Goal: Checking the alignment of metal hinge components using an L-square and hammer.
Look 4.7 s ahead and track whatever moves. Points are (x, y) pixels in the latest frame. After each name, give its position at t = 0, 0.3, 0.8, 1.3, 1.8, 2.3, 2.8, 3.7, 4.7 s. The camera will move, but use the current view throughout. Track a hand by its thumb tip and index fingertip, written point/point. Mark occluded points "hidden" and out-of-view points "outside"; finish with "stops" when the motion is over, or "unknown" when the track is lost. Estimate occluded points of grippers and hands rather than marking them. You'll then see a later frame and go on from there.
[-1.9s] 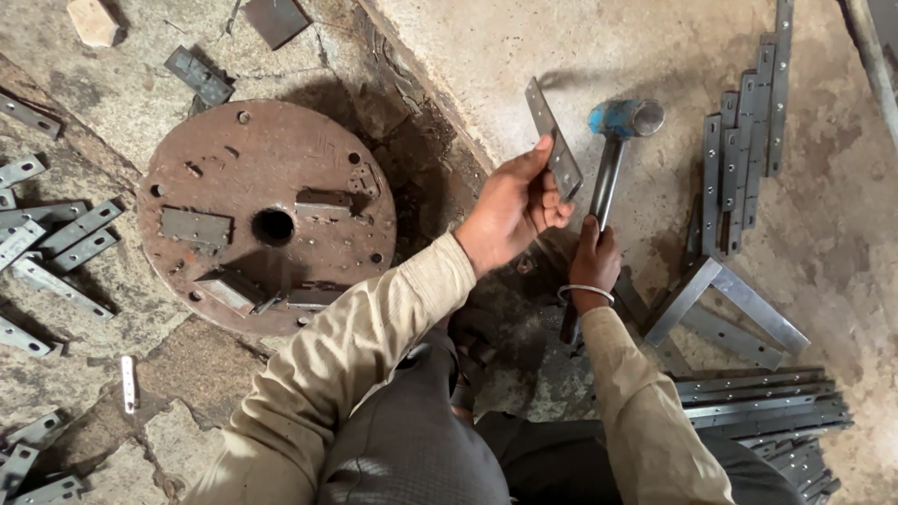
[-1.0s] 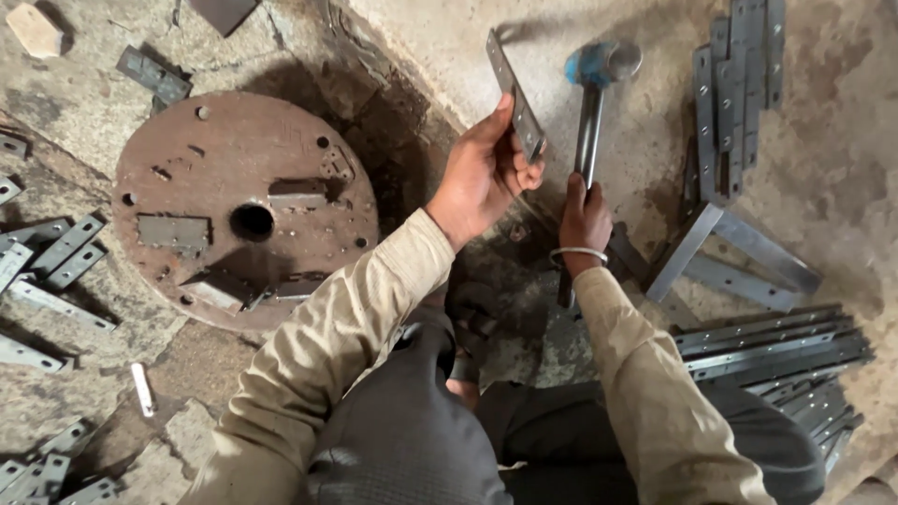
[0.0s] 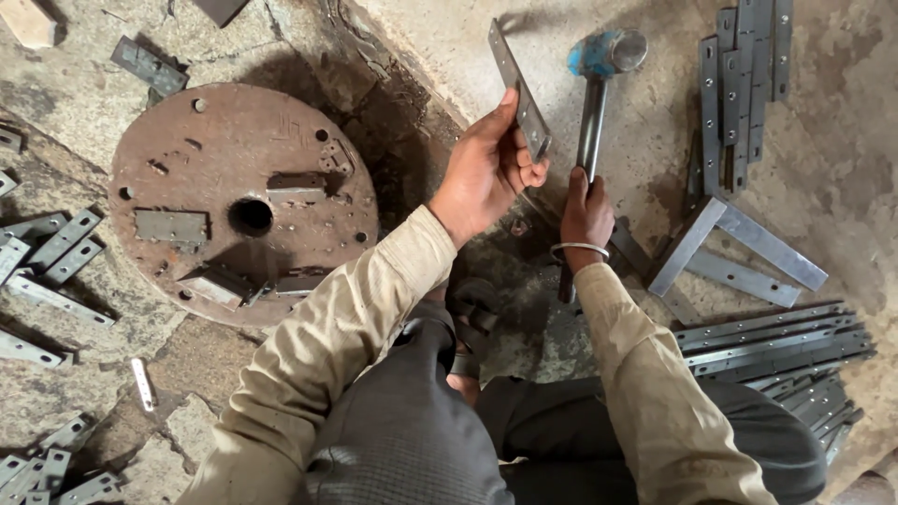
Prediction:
flat metal hinge strip with holes: (519, 90) (491, 117) (505, 54) (508, 77) (519, 88) (539, 48) (540, 49) (491, 129) (491, 133)
blue-headed hammer: (591, 126) (594, 124) (594, 132) (547, 117) (606, 110) (596, 113) (599, 114) (616, 128) (559, 121)
steel L-square: (741, 227) (741, 227) (741, 227) (741, 227) (741, 227) (741, 227) (741, 227) (758, 238) (748, 217)
left hand: (504, 96)/(515, 138) (474, 124)/(527, 170) (480, 132)/(485, 153) (487, 136)/(488, 159) (497, 130)/(499, 158) (536, 57)/(551, 95) (509, 34)/(557, 94) (473, 184)/(476, 204) (468, 181)/(462, 223)
right hand: (578, 171)/(583, 189) (578, 172)/(583, 188) (586, 183)/(576, 202) (556, 164)/(567, 181) (602, 150)/(622, 159) (598, 163)/(626, 137) (605, 165)/(630, 137) (693, 227)/(734, 236) (581, 154)/(578, 177)

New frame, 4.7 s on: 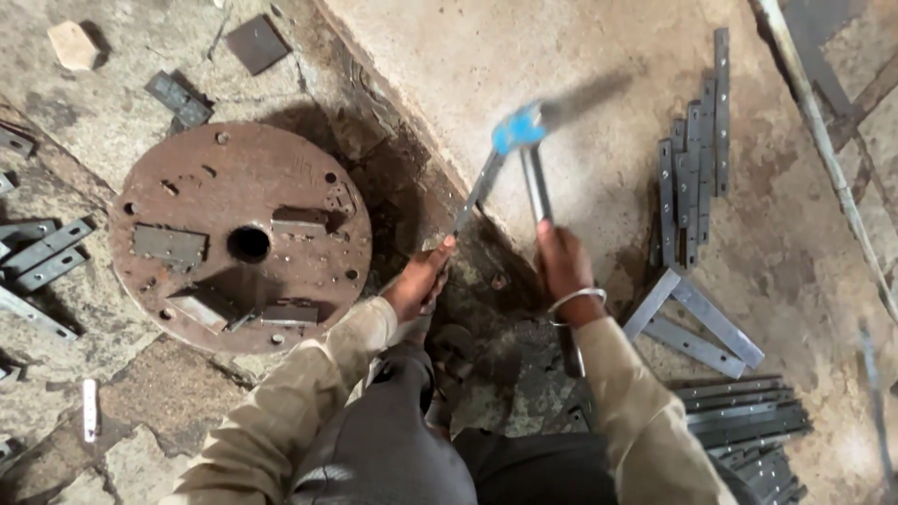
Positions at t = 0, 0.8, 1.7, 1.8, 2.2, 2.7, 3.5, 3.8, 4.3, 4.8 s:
flat metal hinge strip with holes: (474, 196) (473, 191) (474, 195) (476, 192) (459, 196) (472, 188) (490, 182) (483, 119) (399, 160) (474, 253)
blue-headed hammer: (537, 196) (573, 202) (568, 208) (577, 205) (588, 189) (580, 192) (602, 208) stops
steel L-square: (695, 300) (695, 300) (695, 300) (695, 300) (695, 300) (695, 300) (695, 300) (704, 308) (674, 296) (674, 296)
left hand: (450, 237)/(440, 275) (427, 262)/(428, 222) (419, 244)/(426, 220) (421, 241)/(426, 222) (437, 224)/(441, 238) (460, 203)/(468, 217) (477, 197)/(488, 209) (472, 149)/(474, 159) (449, 164)/(452, 143) (470, 255)/(488, 190)
right hand: (553, 226)/(548, 245) (577, 233)/(566, 249) (555, 242)/(547, 265) (564, 238)/(550, 259) (575, 224)/(593, 231) (555, 252)/(586, 231) (469, 278)/(480, 282) (622, 260)/(633, 261) (545, 236)/(536, 220) (500, 213)/(488, 213)

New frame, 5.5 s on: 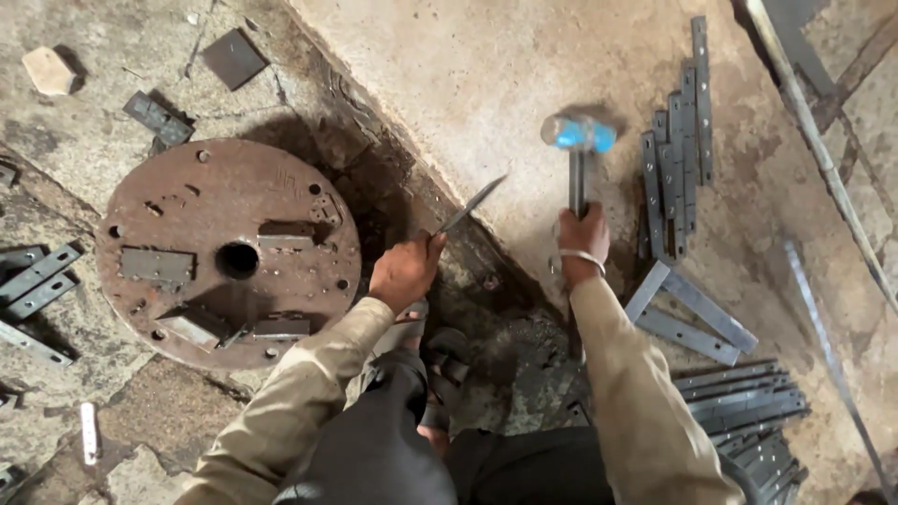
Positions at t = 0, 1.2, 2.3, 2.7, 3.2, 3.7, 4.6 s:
flat metal hinge strip with holes: (463, 212) (458, 202) (449, 199) (434, 177) (519, 111) (579, 2) (649, 24)
blue-headed hammer: (578, 194) (533, 226) (572, 212) (619, 251) stops
steel L-square: (685, 290) (685, 290) (685, 290) (675, 278) (719, 189) (814, 254) (776, 354)
left hand: (441, 237)/(429, 245) (438, 231)/(421, 241) (423, 232)/(423, 221) (448, 159)/(455, 157) (562, 91)/(550, 98) (620, 10)/outside (705, 41)/(676, 4)
right hand: (563, 210)/(582, 206) (521, 243)/(527, 266) (544, 217)/(552, 234) (611, 253)/(659, 258) (633, 212)/(643, 214) (575, 292)/(622, 239) (571, 348)/(589, 311)

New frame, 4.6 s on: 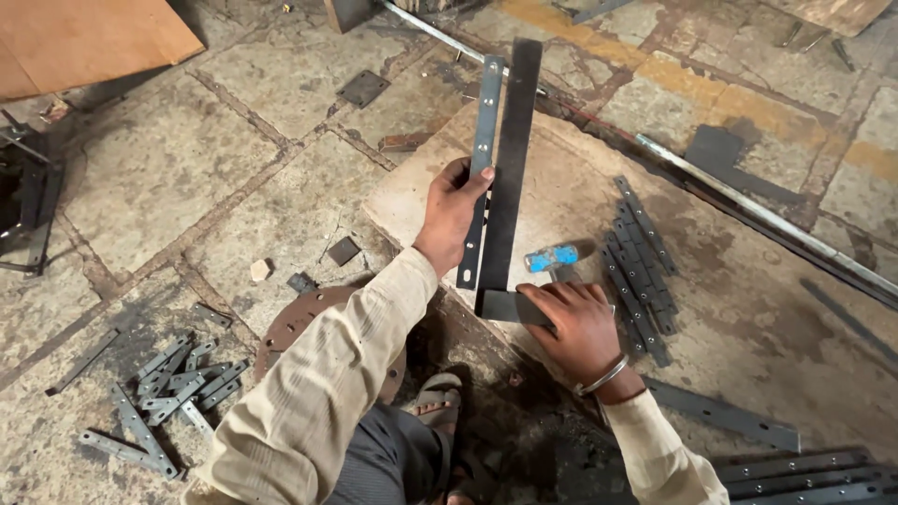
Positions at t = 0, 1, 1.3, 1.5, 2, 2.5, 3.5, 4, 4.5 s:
flat metal hinge strip with holes: (480, 171) (482, 163) (481, 165) (485, 160) (479, 164) (502, 181) (484, 175) (484, 173) (498, 180)
steel L-square: (502, 217) (503, 214) (496, 223) (496, 224) (516, 216) (556, 227) (594, 299) (625, 288) (625, 288)
left hand: (491, 169)/(493, 167) (493, 164)/(494, 165) (489, 162)/(494, 163) (491, 162)/(495, 161) (482, 153)/(493, 161) (498, 153)/(527, 161) (483, 148)/(491, 161) (484, 144)/(488, 159) (494, 147)/(499, 165)
right hand: (528, 321)/(520, 286) (524, 327)/(517, 289) (522, 330)/(515, 293) (525, 330)/(515, 293) (539, 325)/(535, 287) (557, 312)/(563, 278) (582, 352)/(589, 337) (557, 287)/(561, 272) (523, 310)/(530, 297)

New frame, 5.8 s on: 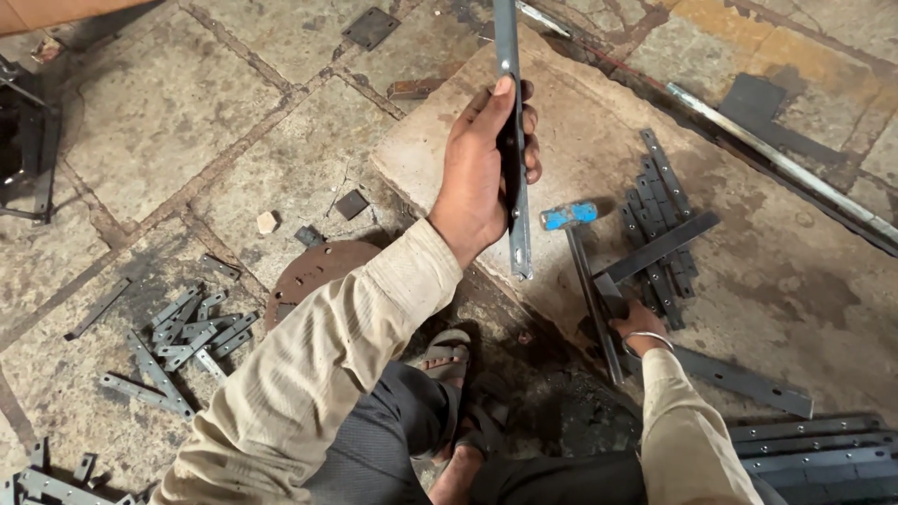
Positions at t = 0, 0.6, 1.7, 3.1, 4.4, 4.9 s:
flat metal hinge strip with holes: (512, 129) (485, 122) (479, 114) (488, 108) (494, 98) (473, 74)
steel L-square: (640, 258) (569, 145) (506, 186) (505, 187) (509, 177) (495, 189)
left hand: (502, 81)/(527, 94) (501, 111)/(499, 123) (491, 102)/(494, 111) (498, 96)/(497, 109) (497, 91)/(501, 103) (479, 63)/(488, 78)
right hand: (610, 321)/(627, 305) (557, 267)/(589, 225) (519, 313)/(534, 271) (517, 311)/(533, 273) (518, 312)/(534, 271) (510, 321)/(524, 279)

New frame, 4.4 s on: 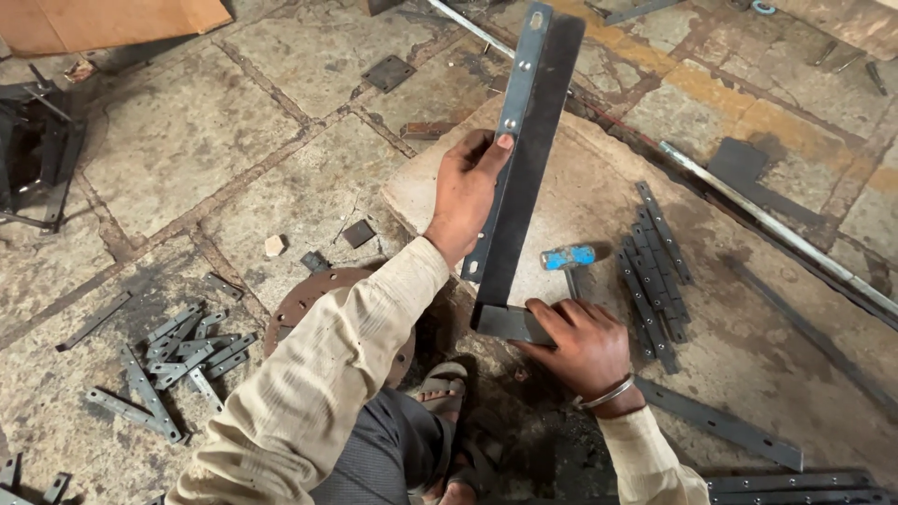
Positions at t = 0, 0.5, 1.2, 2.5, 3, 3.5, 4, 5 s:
flat metal hinge strip with holes: (504, 143) (487, 121) (460, 108) (465, 113) (476, 134) (476, 225) (490, 258) (476, 244)
steel L-square: (514, 213) (501, 222) (481, 232) (485, 239) (649, 256) (716, 337) (605, 256) (515, 288)
left hand: (507, 137)/(509, 148) (493, 113)/(499, 126) (464, 91)/(471, 107) (466, 104)/(463, 96) (475, 129)/(480, 141) (477, 217)/(478, 225) (474, 244)/(496, 247) (474, 224)/(481, 236)
right hand: (515, 340)/(532, 301) (508, 348)/(522, 308) (504, 366)/(509, 323) (505, 370)/(509, 326) (595, 323)/(623, 314) (648, 360)/(682, 369) (592, 325)/(616, 318) (530, 393)/(525, 355)

